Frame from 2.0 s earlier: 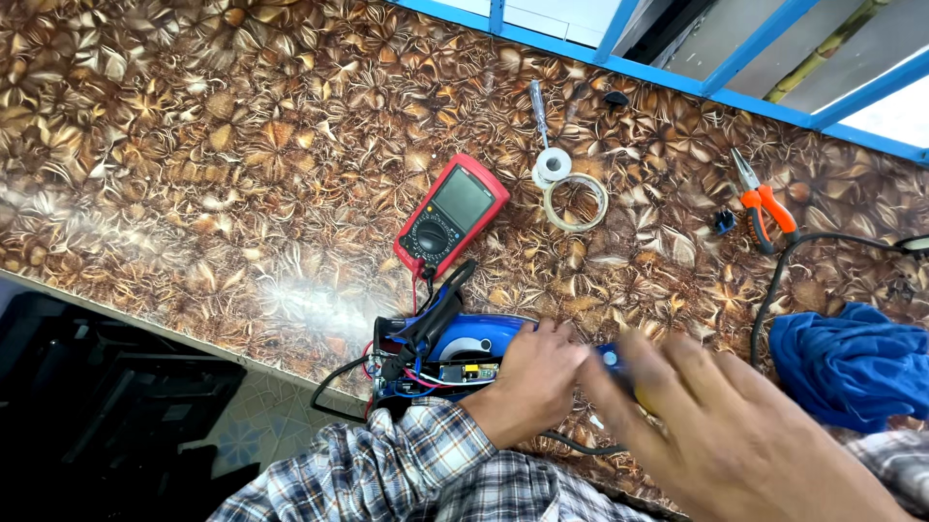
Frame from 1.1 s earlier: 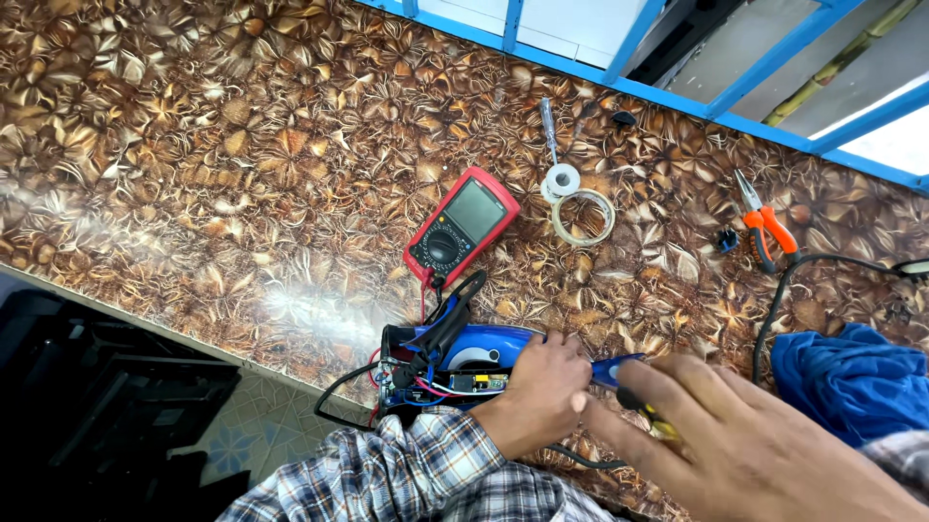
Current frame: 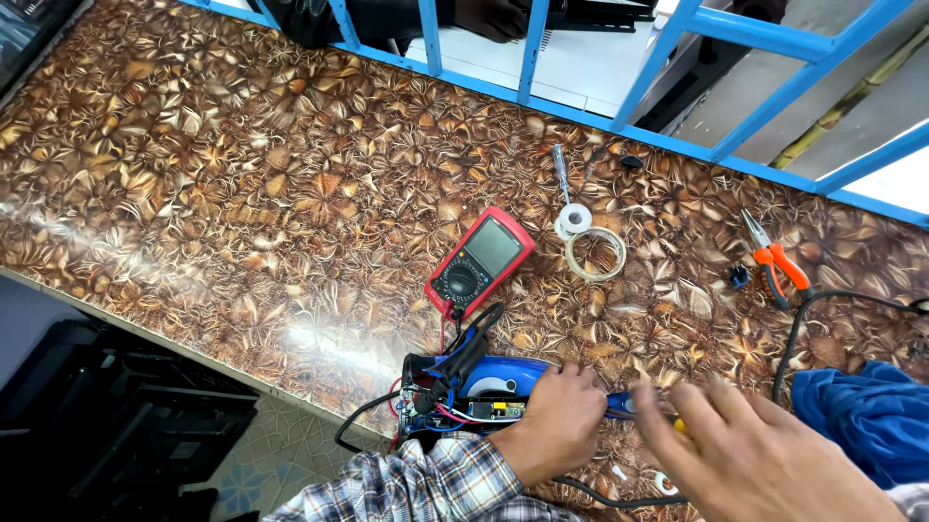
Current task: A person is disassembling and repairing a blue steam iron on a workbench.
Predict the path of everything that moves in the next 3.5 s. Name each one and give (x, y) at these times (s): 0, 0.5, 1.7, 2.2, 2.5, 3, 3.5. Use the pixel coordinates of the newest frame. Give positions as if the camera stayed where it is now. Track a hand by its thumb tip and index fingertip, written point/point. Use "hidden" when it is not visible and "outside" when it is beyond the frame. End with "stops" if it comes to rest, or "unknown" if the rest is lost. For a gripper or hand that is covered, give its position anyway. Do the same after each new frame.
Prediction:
yellow and black screwdriver: (671, 421) (681, 399) (675, 413) hidden hidden hidden outside
left hand: (580, 421)/(588, 413) (584, 417)/(589, 417) (607, 417)/(606, 385) (600, 417)/(604, 391) (600, 425)/(605, 398) (621, 427)/(623, 398) (608, 441)/(607, 409)
right hand: (645, 497)/(636, 394) (660, 459)/(646, 382) (680, 458)/(629, 396) (669, 429)/(671, 419) (686, 404)/(678, 387) (674, 459)/(640, 396) outside

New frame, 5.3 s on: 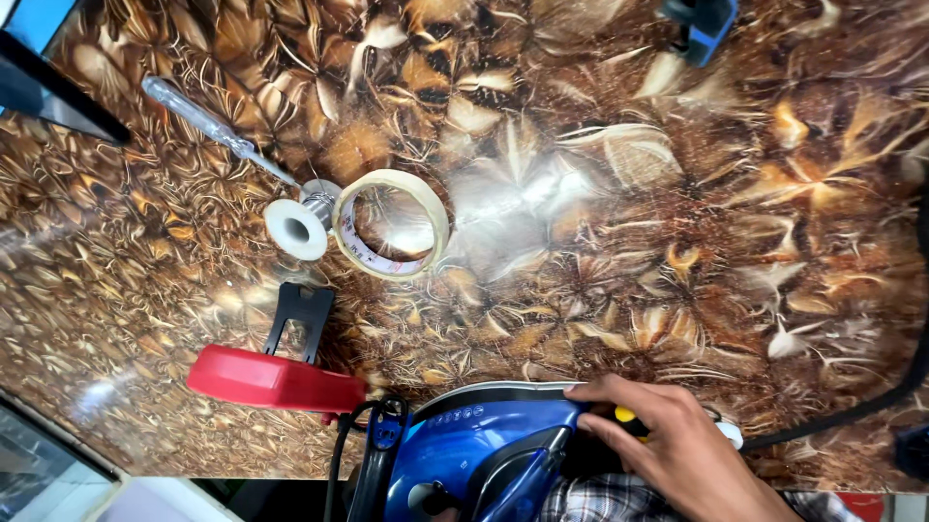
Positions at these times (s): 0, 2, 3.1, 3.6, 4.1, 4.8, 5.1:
blue steam iron: (486, 457) (478, 470) (455, 461) (448, 464) (424, 483) (457, 400) (442, 392)
yellow and black screwdriver: (627, 416) (623, 406) (540, 277) (525, 293) stops
right hand: (580, 434)/(565, 400) (573, 428)/(561, 404) (531, 300)/(496, 249) (415, 521)/(467, 386) (494, 479)/(502, 397) (458, 414)/(475, 360) (460, 413)/(467, 359)

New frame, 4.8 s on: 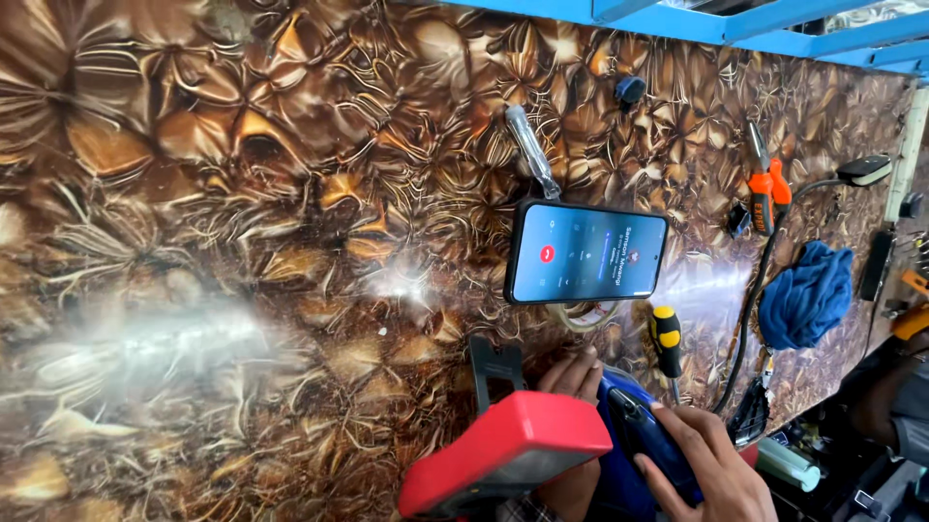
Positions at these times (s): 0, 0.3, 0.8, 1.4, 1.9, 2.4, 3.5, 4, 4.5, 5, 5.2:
blue steam iron: (642, 442) (628, 439) (619, 446) (634, 463) (639, 451) (640, 451) (681, 494) (682, 497) (681, 500) (673, 508) (677, 513)
yellow and black screwdriver: (668, 355) (668, 355) (668, 355) (668, 355) (668, 355) (668, 355) (915, 501) outside (760, 507) outside (780, 496)
left hand: (585, 497)/(587, 459) (586, 403)/(597, 373) (602, 417)/(605, 383) (588, 409)/(604, 379) (653, 506)/(653, 487) (664, 504)/(672, 482) (657, 495)/(679, 485) (664, 497)/(690, 487) (664, 496)/(689, 488) (667, 498)/(692, 488) (674, 506)/(696, 494)
right hand: (639, 456)/(653, 402) (630, 459)/(641, 405) (618, 457)/(637, 408) (634, 481)/(677, 408) (700, 477)/(671, 398) (680, 474)/(655, 389) outside outside outside outside outside/(819, 517)

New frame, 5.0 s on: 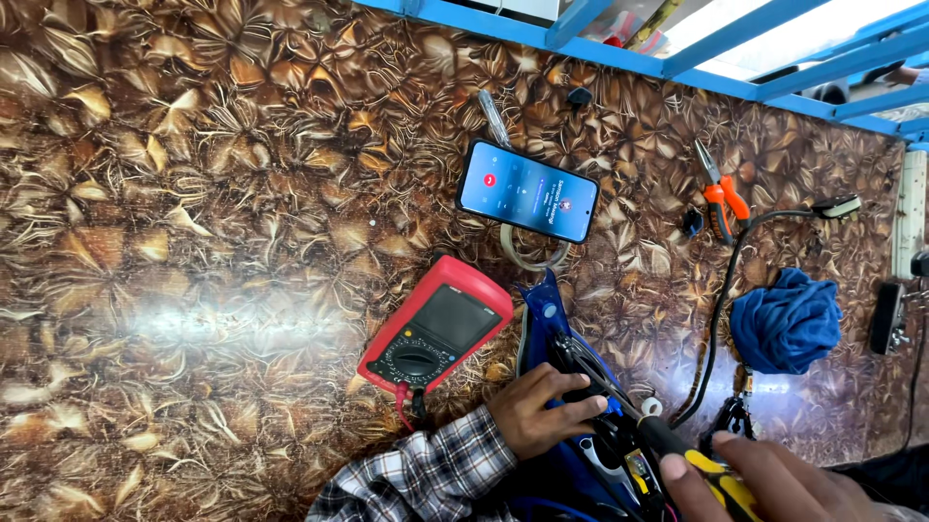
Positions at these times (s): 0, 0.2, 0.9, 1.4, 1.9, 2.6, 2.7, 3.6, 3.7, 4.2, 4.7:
yellow and black screwdriver: (668, 439) (690, 426) (695, 412) (699, 416) (667, 413) (674, 416) (665, 420) (674, 406) (676, 408) (671, 415) (680, 399)
right hand: outside/(662, 447) (706, 471)/(718, 438) (720, 446)/(737, 463) (734, 458)/(750, 403) (674, 511)/(685, 389) (690, 476)/(712, 429) outside/(669, 408) (730, 480)/(705, 402) (702, 464)/(720, 423) (706, 459)/(725, 403) (728, 455)/(723, 357)

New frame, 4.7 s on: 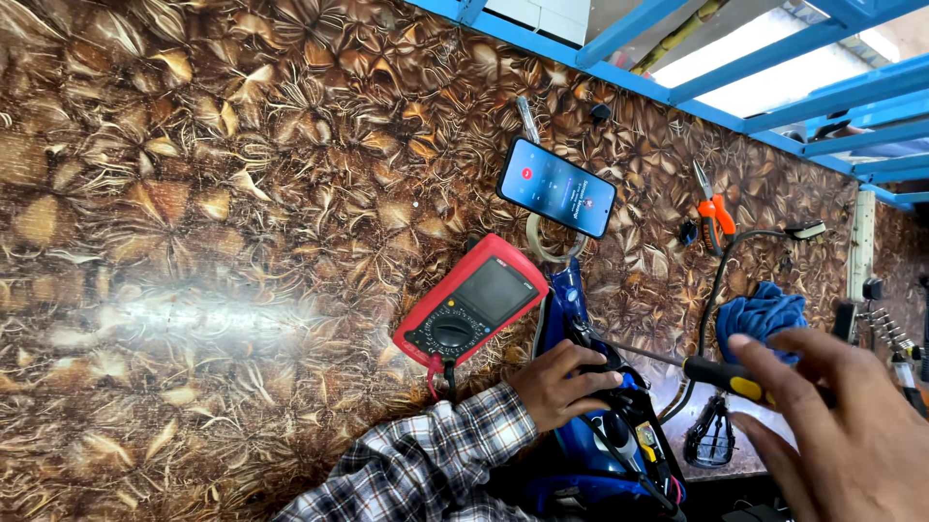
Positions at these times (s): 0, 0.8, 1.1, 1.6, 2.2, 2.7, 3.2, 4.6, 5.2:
blue steam iron: (602, 409) (603, 408) (605, 407) (616, 391) (649, 375) (641, 379) (645, 382) (607, 402) (602, 403)
yellow and black screwdriver: (704, 371) (706, 374) (711, 372) (711, 399) (722, 376) (702, 337) (666, 325) (679, 350) (679, 350)
blue and black iron handle cover: (584, 492) (584, 492) (584, 492) hidden hidden hidden hidden (567, 453) (507, 432)
left hand: (604, 406)/(619, 377) (604, 404)/(619, 374) (606, 407)/(620, 376) (614, 401)/(625, 372) (621, 396)/(628, 374) (611, 401)/(614, 381) (612, 397)/(615, 377) (596, 386)/(596, 363) (500, 396)/(506, 371)
right hand: (744, 422)/(742, 335) (738, 422)/(741, 355) (753, 411)/(740, 368) (704, 448)/(732, 365) (770, 408)/(764, 410) (693, 379)/(708, 387) (639, 370)/(642, 356) (610, 485)/(600, 442) (623, 490)/(605, 450)

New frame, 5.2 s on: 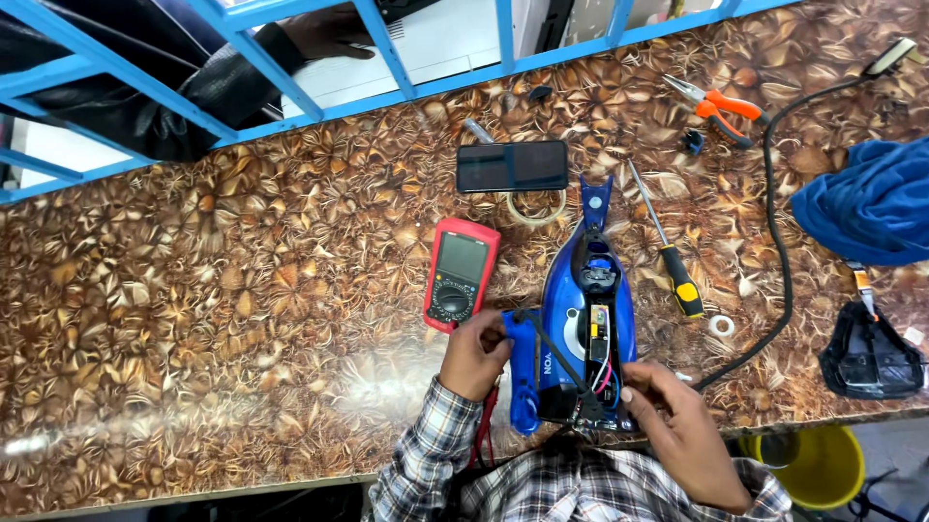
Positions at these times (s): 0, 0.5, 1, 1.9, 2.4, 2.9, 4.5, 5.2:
blue steam iron: (592, 322) (589, 313) (589, 313) (589, 313) (589, 313) (589, 313) (590, 283) (593, 269)
blue and black iron handle cover: (523, 370) (542, 411) (562, 439) (578, 501) (569, 352) (617, 353) (639, 321) (639, 321)
left hand: (509, 341)/(508, 321) (520, 368)/(532, 328) (537, 472)/(537, 418) (552, 503)/outside unknown
right hand: (627, 392)/(620, 367) (596, 416)/(584, 374) (570, 434)/(525, 410) outside/(544, 487) (545, 500)/(541, 427) (608, 440)/(587, 375) (665, 245)/(651, 226) (613, 224)/(596, 226)

